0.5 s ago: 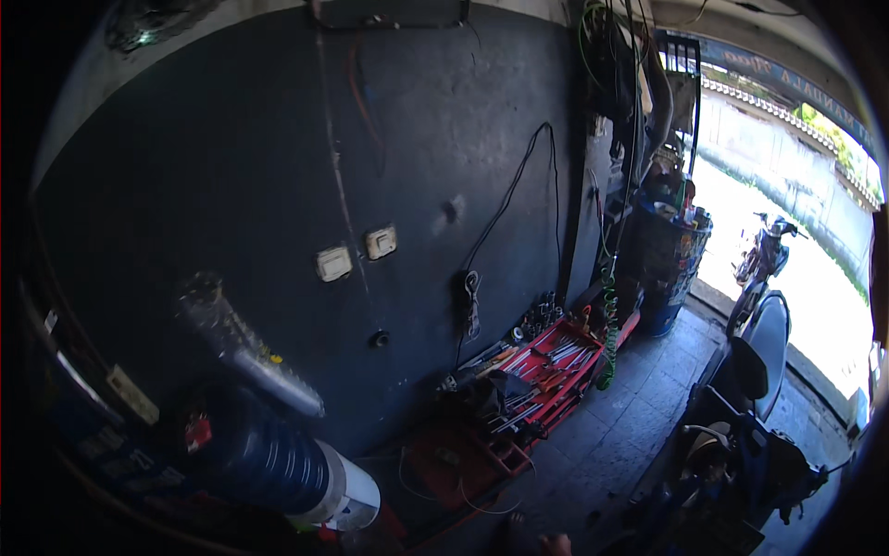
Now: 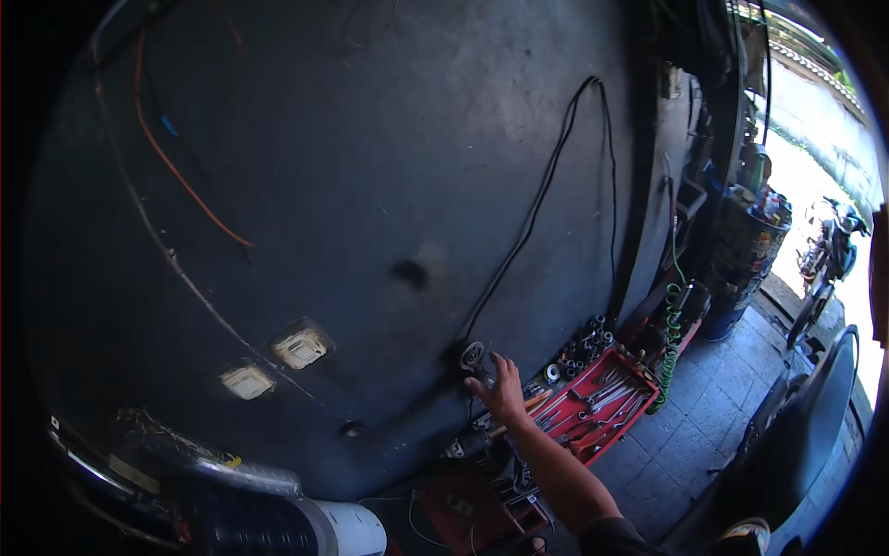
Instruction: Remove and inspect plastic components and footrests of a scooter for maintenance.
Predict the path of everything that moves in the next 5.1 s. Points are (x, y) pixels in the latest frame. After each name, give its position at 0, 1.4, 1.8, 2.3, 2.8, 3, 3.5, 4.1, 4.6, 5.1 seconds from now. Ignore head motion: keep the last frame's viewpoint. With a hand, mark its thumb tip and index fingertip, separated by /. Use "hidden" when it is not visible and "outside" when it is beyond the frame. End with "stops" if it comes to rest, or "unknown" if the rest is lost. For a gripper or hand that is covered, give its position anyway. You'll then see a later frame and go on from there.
flat metal pulley holder tool: (481, 368) (534, 432) (528, 398) (485, 389) (468, 371) stops
large adjustable wrench: hidden (463, 365) (462, 388) (427, 478) (466, 522) (484, 517) (547, 487) (509, 514) (503, 540) (516, 538)
left hand: outside (478, 357)/(462, 363) (477, 384)/(465, 382) (438, 474)/(426, 470) (474, 512)/(458, 509) (499, 512)/(481, 507) (522, 552)/(535, 536) (503, 493)/(512, 498) (507, 533)/(519, 540) (519, 540)/(520, 538)
right hand: (474, 375)/(496, 355) (528, 440)/(540, 427) (516, 411)/(533, 397) (476, 401)/(494, 391) (459, 382)/(480, 362) (514, 447)/(523, 451) (552, 483)/(542, 489) (511, 513)/(499, 524) (503, 543)/(488, 552) (517, 552)/(513, 547)

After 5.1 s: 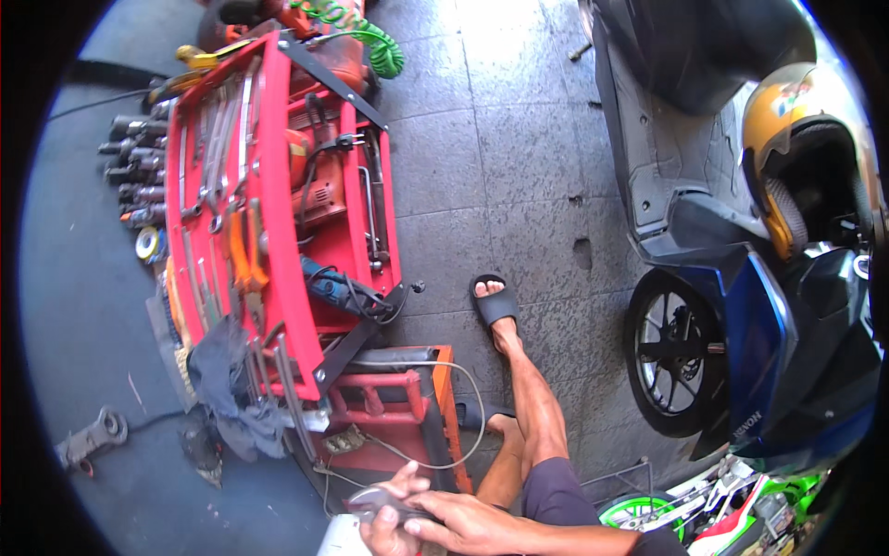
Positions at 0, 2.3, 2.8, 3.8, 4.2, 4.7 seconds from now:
large adjustable wrench: (385, 505) (391, 374) hidden hidden (779, 320) (807, 282)
long chrome pipe: (393, 356) (567, 322) (733, 355) (830, 370) hidden (804, 102)
left hand: (390, 509)/(396, 486) (411, 369)/(376, 373) (494, 465)/(469, 447) (720, 401)/(699, 399) (789, 323)/(774, 328) (811, 279)/(804, 286)
right hand: (411, 531)/(405, 510) (560, 271)/(560, 290) (673, 509)/(666, 508) (819, 356)/(815, 364) (856, 218)/(855, 226) (779, 97)/(779, 103)

